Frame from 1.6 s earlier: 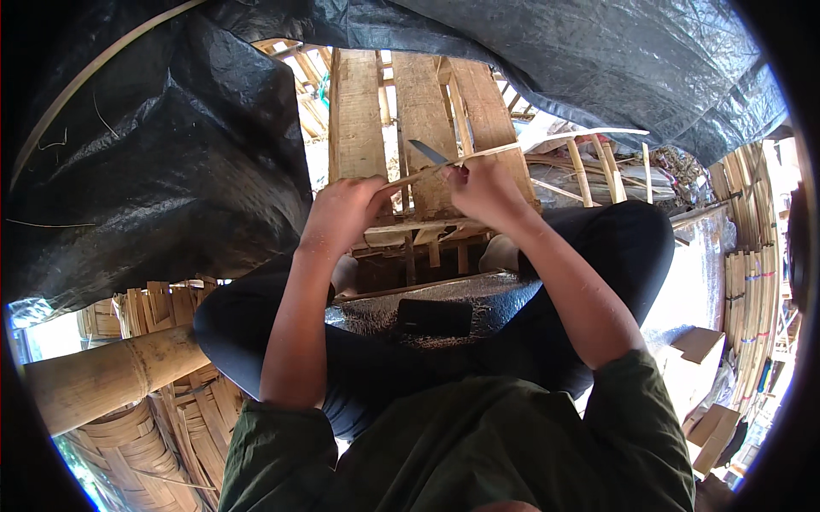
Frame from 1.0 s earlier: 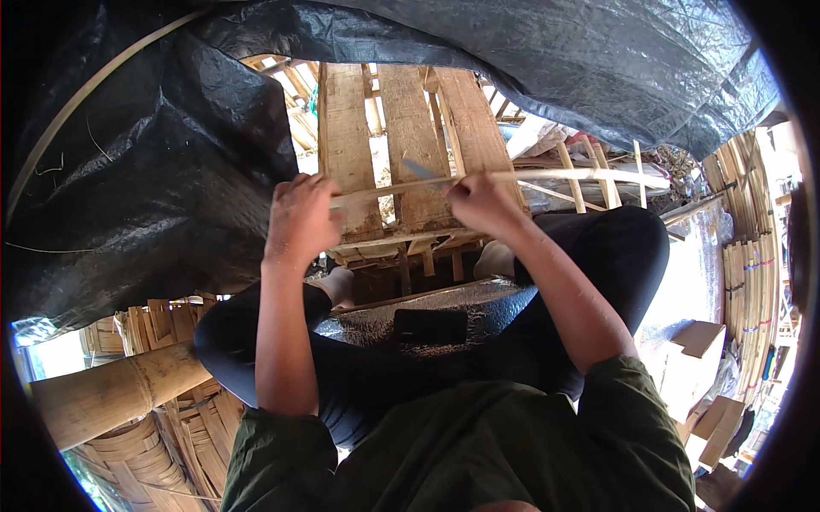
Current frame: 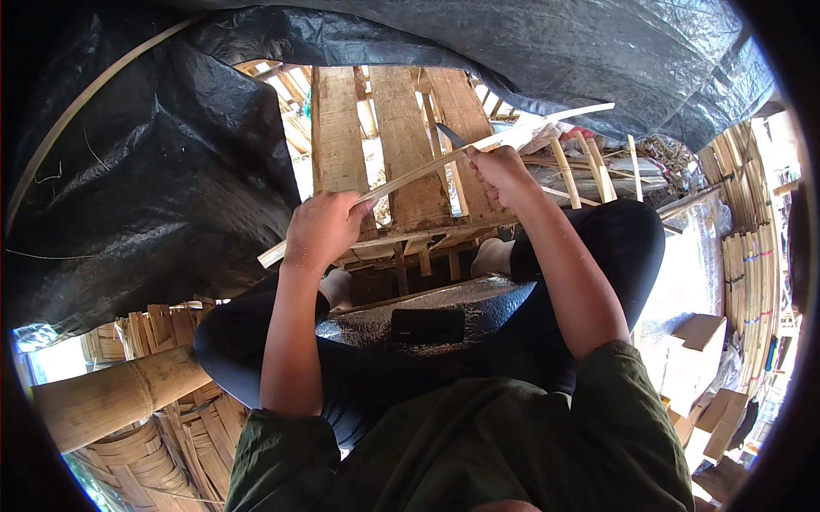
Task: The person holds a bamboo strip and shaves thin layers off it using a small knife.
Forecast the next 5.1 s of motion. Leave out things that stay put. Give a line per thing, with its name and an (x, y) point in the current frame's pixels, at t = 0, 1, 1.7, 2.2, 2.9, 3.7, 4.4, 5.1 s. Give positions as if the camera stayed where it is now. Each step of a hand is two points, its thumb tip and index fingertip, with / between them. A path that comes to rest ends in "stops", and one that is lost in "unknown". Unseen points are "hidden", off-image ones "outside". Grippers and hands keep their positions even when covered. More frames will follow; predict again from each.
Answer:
long bamboo strip: (436, 164) (417, 181) (419, 179) (411, 184) (414, 186) (413, 168) (403, 166) (403, 168)
small knife with pink handle: (464, 147) (425, 167) (453, 151) (489, 136) (504, 130) (520, 120) (524, 128) (490, 131)
left hand: (369, 205)/(350, 211) (387, 200)/(373, 213) (386, 204)/(370, 216) (376, 205)/(359, 219) (378, 211)/(362, 225) (359, 207)/(341, 220) (296, 208)/(293, 212) (359, 190)/(358, 185)
right hand: (466, 147)/(471, 166) (437, 175)/(443, 182) (466, 157)/(477, 167) (493, 143)/(497, 156) (508, 137)/(517, 145) (526, 127)/(531, 133) (524, 124)/(529, 140) (503, 140)/(508, 148)

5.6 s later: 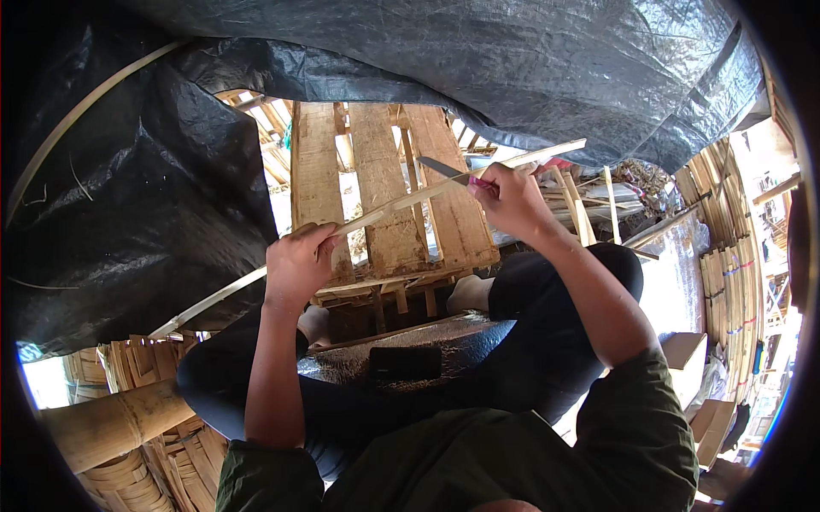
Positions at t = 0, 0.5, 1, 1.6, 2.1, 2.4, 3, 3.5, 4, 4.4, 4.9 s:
long bamboo strip: (374, 215) (379, 214) (359, 223) (352, 230) (351, 231) (323, 221) (386, 227) (392, 206) (400, 220) (417, 202) (427, 207)
small knife with pink handle: (463, 178) (465, 184) (452, 191) (467, 185) (527, 167) (576, 169) (541, 158) (564, 163) (549, 146) (477, 181) (481, 176)
left hand: (333, 238)/(331, 228) (334, 236)/(340, 218) (333, 229)/(335, 222) (337, 235)/(330, 237) (330, 235)/(323, 239) (294, 233)/(287, 240) (354, 233)/(351, 227) (260, 254)/(252, 242) (290, 263)/(284, 256) (335, 247)/(325, 237) (336, 254)/(331, 246)
right hand: (471, 192)/(482, 191) (473, 196)/(483, 190) (466, 201)/(471, 201) (474, 192)/(484, 200) (529, 171)/(544, 176) (566, 167)/(583, 178) (505, 164)/(507, 161) (541, 155)/(543, 156) (522, 156)/(537, 162) (461, 181)/(461, 199) (459, 187)/(469, 197)

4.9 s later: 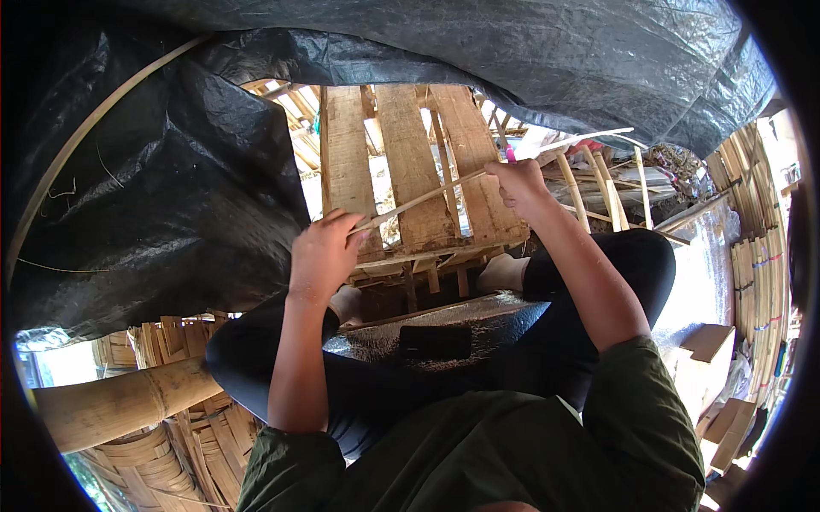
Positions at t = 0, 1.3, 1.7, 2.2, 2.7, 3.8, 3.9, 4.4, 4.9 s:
small knife with pink handle: (509, 152) (515, 164) (545, 167) (532, 169) (527, 175) (495, 162) (489, 164) (531, 156) (465, 182)
thin bamboo shaving: hidden hidden hidden hidden hidden hidden hidden (513, 150) (531, 134)
left hand: (364, 230)/(359, 223) (360, 227)/(352, 232) (360, 227)/(353, 232) (360, 227)/(355, 232) (358, 225)/(358, 224) (365, 243)/(373, 219) (382, 234)/(386, 212) (396, 217)/(394, 213) (393, 214)/(389, 210)
right hand: (487, 164)/(497, 173) (512, 164)/(508, 178) (538, 168)/(537, 175) (535, 178)/(536, 180) (530, 180)/(533, 182) (477, 170)/(491, 179) (475, 172)/(489, 181) (525, 158)/(518, 171) (482, 180)/(477, 195)

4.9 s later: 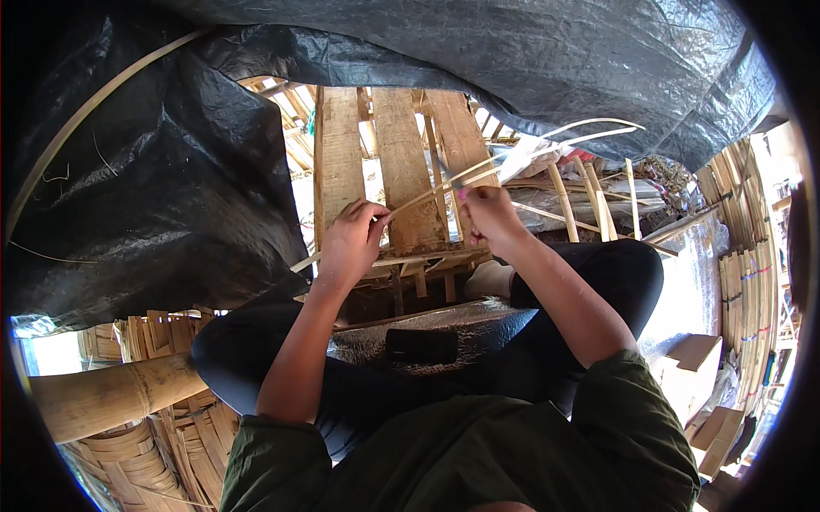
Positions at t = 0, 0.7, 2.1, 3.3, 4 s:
long bamboo strip: (459, 186) (445, 186) (449, 199) (456, 200) (446, 197)
small knife with pink handle: (457, 188) (472, 179) (444, 202) (450, 202) (433, 203)
thin bamboo shaving: (525, 143) (536, 147) (507, 112) (546, 116) (538, 135)
left hand: (386, 217)/(381, 212) (342, 233)/(333, 237) (386, 237)/(380, 237) (394, 232)/(384, 233) (385, 233)/(375, 235)
right hand: (474, 186)/(469, 201) (475, 179)/(475, 191) (456, 221)/(458, 215) (452, 205)/(457, 206) (435, 209)/(439, 229)

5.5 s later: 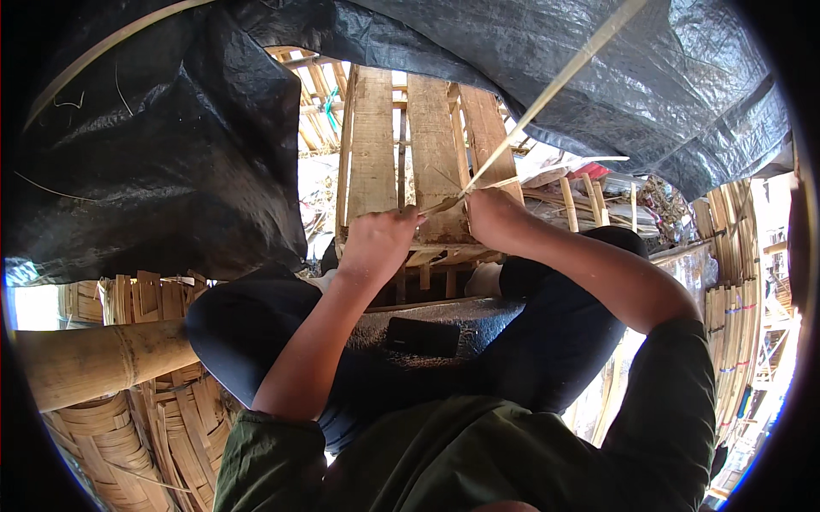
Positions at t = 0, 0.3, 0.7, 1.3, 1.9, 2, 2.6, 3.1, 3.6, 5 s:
long bamboo strip: (474, 192) (464, 185) (462, 184) (487, 184) (462, 187) (459, 187) (428, 207) (438, 211) (438, 201) (469, 188)
small knife with pink handle: (461, 192) (481, 193) (500, 160) (456, 149) (466, 133) (463, 130) (448, 196) (457, 214) (465, 185) (588, 126)
thin bamboo shaving: (551, 90) (567, 93) (501, 86) (409, 55) (459, 87) (458, 81) (450, 71) (478, 64) (492, 65) (492, 95)
left hand: (418, 221)/(404, 224) (408, 211)/(389, 216) (396, 209)/(384, 213) (405, 214)/(394, 217) (412, 215)/(400, 218) (408, 216)/(397, 220) (383, 225)/(376, 227) (389, 230)/(380, 231) (386, 222)/(380, 225) (387, 221)/(377, 228)
right hand: (476, 209)/(475, 211) (473, 206)/(497, 206) (485, 168)/(480, 166) (437, 152)/(433, 166) (449, 151)/(455, 157) (452, 148)/(458, 155) (449, 169)/(421, 168) (467, 210)/(464, 199) (471, 181)/(464, 181) (601, 146)/(600, 120)

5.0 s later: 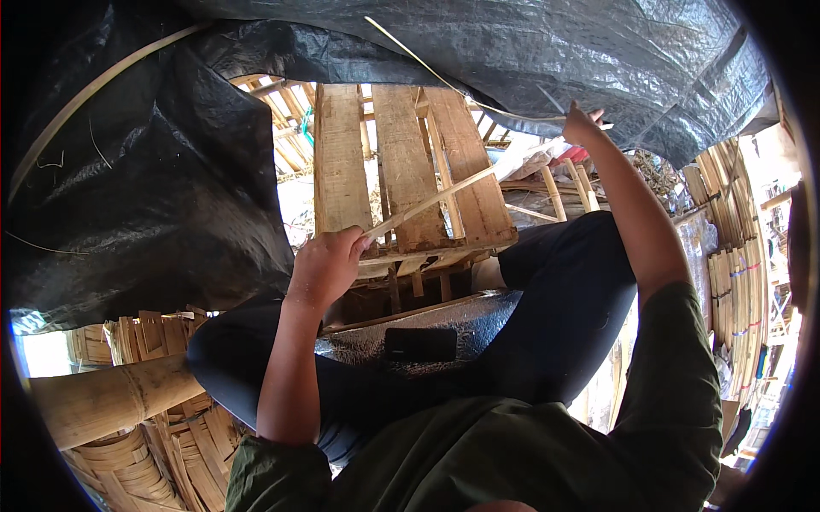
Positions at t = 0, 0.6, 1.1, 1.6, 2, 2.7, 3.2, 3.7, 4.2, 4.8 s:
long bamboo strip: (443, 193) (415, 202) (441, 197) (442, 202) (441, 215) (439, 213) (395, 193) (406, 191) (398, 173) (360, 191)
small knife with pink handle: (562, 111) (528, 128) (549, 136) (548, 142) (536, 146) (531, 128) (489, 166) (466, 160) (445, 131) (485, 108)
thin bamboo shaving: (461, 95) (429, 90) (463, 95) (468, 87) (470, 103) (479, 103) (501, 107) (518, 102) (522, 89) hidden
left hand: (365, 238)/(357, 245) (358, 243)/(349, 250) (361, 241)/(356, 241) (364, 241)/(359, 239) (364, 243)/(360, 242) (354, 241)/(353, 238) (275, 220)/(277, 227) (328, 230)/(326, 217) (326, 221)/(325, 217) (303, 221)/(307, 215)
right hand: (578, 129)/(574, 103) (555, 135)/(555, 126) (560, 148)/(552, 143) (542, 145)/(545, 144) (541, 149)/(542, 153) (537, 132)/(525, 117) (510, 181)/(502, 176) (483, 167)/(473, 163) (458, 150)/(456, 138) (491, 127)/(484, 121)

